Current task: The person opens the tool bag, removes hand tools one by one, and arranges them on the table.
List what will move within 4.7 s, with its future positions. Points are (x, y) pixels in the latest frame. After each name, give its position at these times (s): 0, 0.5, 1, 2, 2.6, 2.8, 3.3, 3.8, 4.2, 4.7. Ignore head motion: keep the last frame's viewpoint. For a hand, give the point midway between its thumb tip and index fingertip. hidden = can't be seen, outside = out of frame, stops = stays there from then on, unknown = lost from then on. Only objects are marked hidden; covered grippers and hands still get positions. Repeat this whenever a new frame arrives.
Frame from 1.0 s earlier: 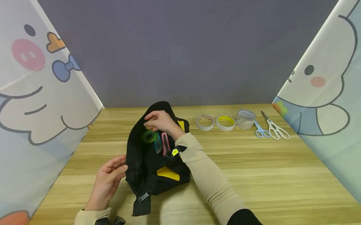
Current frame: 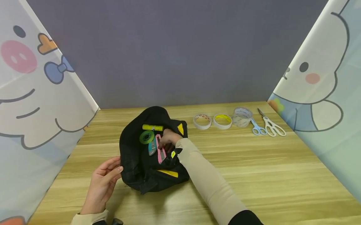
pink utility knife: (160, 149) (157, 148) (150, 145) (176, 125) (204, 135) (207, 141) (207, 147) (205, 148) stops
right hand: (157, 148) (156, 148) (151, 141) (179, 123) (207, 133) (209, 138) (208, 144) (207, 146) (208, 146) (199, 130)

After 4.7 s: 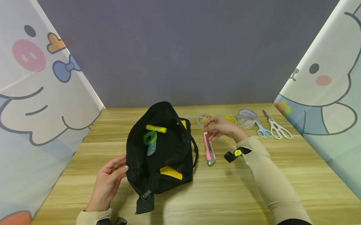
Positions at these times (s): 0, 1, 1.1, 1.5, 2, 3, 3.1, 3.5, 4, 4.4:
green tape roll: (150, 138) (150, 138) (150, 138) (150, 138) (150, 138) (161, 133) (168, 130) (189, 125) (208, 130) (219, 136)
right hand: (203, 130) (147, 129) (148, 132) (151, 140) (152, 139) (164, 128) (170, 126) (194, 121) (214, 127) (226, 133)

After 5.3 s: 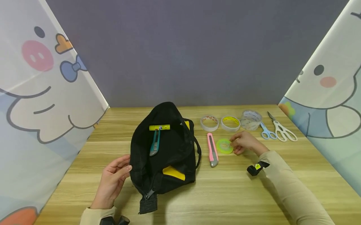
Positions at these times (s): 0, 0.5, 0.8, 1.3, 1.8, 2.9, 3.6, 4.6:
right hand: (232, 145) (231, 145) (226, 139) (204, 125) (173, 120) (152, 140) (154, 146) (156, 146)

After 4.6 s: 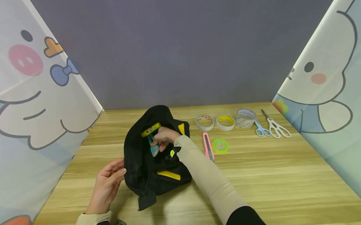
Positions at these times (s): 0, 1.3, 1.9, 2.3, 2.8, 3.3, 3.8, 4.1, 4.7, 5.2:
teal utility knife: (153, 144) (162, 142) (179, 135) (196, 128) (211, 128) (231, 135) (234, 148) stops
right hand: (151, 148) (162, 146) (182, 139) (200, 134) (215, 136) (235, 142) (239, 153) stops

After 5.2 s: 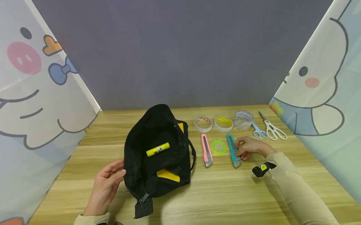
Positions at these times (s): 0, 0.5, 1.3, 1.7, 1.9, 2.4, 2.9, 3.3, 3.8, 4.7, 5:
yellow glue stick: (158, 149) (158, 149) (158, 149) (158, 149) (158, 149) (158, 149) (162, 150) (163, 148) (166, 134) (198, 118) (214, 121)
right hand: (238, 154) (229, 141) (175, 130) (151, 134) (145, 136) (147, 145) (153, 155) (152, 153) (150, 138) (195, 119) (213, 121)

